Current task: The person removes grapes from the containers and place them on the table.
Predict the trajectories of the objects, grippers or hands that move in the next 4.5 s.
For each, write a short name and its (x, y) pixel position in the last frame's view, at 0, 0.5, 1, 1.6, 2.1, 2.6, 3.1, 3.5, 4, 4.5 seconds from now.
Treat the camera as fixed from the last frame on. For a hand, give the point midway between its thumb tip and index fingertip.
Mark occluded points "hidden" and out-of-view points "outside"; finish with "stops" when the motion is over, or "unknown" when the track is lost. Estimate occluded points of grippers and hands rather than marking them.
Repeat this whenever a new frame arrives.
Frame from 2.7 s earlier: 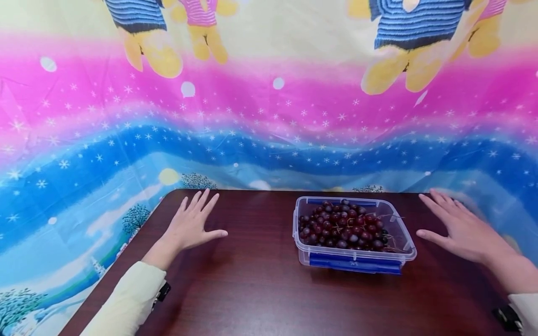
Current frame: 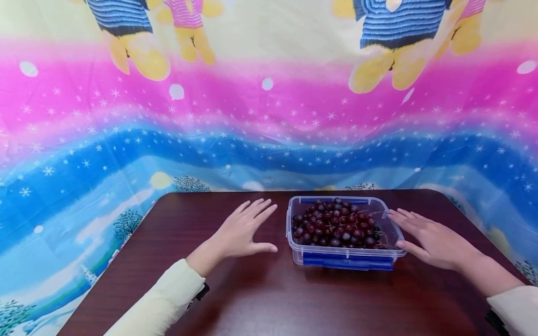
bunch of red grapes: (330, 222) (330, 222) (330, 222) (330, 222) (330, 222) (330, 222) (330, 222) (342, 219) stops
left hand: (279, 227) (309, 226) (330, 223) (339, 222) (340, 225) (344, 223) stops

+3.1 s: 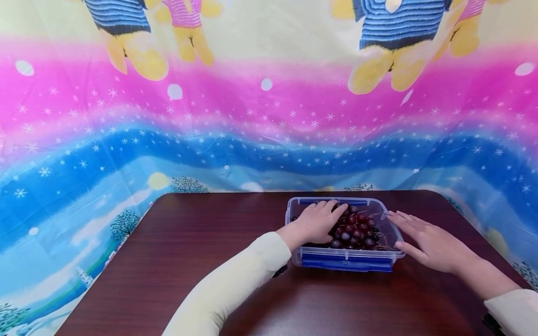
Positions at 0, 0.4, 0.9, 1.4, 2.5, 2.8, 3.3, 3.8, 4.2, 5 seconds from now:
left hand: (344, 223) (344, 223) (345, 224) (345, 223) (344, 224) (346, 224) (345, 222) (346, 222) (346, 219) (347, 209)

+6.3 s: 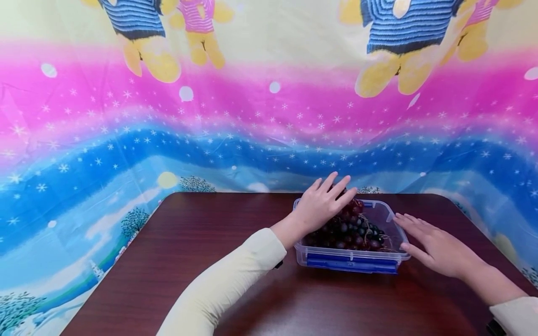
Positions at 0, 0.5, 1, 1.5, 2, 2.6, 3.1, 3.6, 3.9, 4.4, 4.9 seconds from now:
bunch of red grapes: (343, 208) (335, 202) (313, 191) (289, 184) (274, 185) (264, 189) (261, 194) (261, 199) (261, 201) (261, 205) (255, 209)
left hand: (350, 193) (340, 184) (319, 172) (295, 167) (278, 174) (269, 181) (265, 185) (263, 191) (261, 191) (262, 193) (261, 196)

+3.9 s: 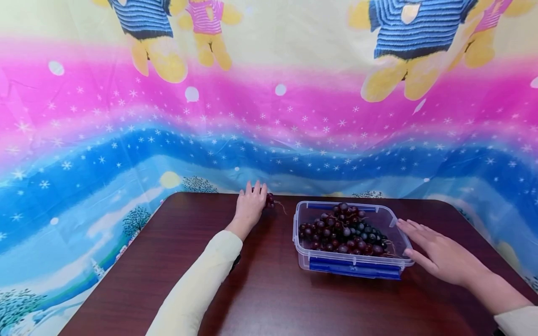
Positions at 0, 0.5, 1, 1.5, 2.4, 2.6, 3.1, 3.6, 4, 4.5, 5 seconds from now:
bunch of red grapes: (266, 203) (267, 207) (261, 210) (249, 214) stops
left hand: (264, 193) (265, 195) (264, 198) (259, 200) (259, 204) (259, 204) (260, 205) (263, 207) (269, 201) (286, 197) (306, 200)

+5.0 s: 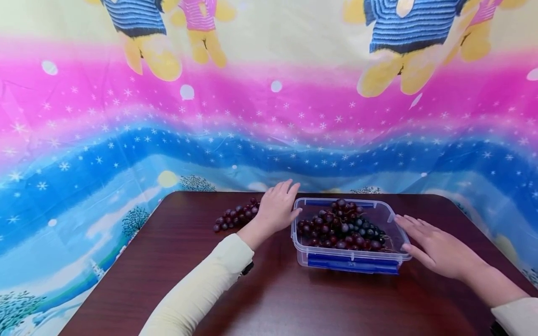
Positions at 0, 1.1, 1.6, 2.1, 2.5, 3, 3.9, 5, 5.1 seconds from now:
left hand: (304, 197) (338, 213) (337, 215) (336, 219) (338, 222) (339, 223) (340, 218) (341, 215) (341, 214)

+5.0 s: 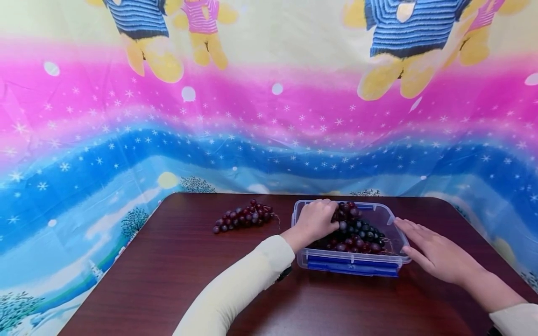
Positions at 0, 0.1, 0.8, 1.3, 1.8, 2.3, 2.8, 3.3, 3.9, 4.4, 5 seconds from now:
bunch of red grapes: (341, 214) (342, 213) (344, 213) (345, 213) (345, 210) (345, 203) (339, 201) (332, 193) (313, 180) (287, 171) (247, 168)
left hand: (341, 217) (341, 216) (344, 211) (345, 205) (347, 199) (346, 193) (340, 188) (331, 179) (313, 167) (283, 161) (243, 159)

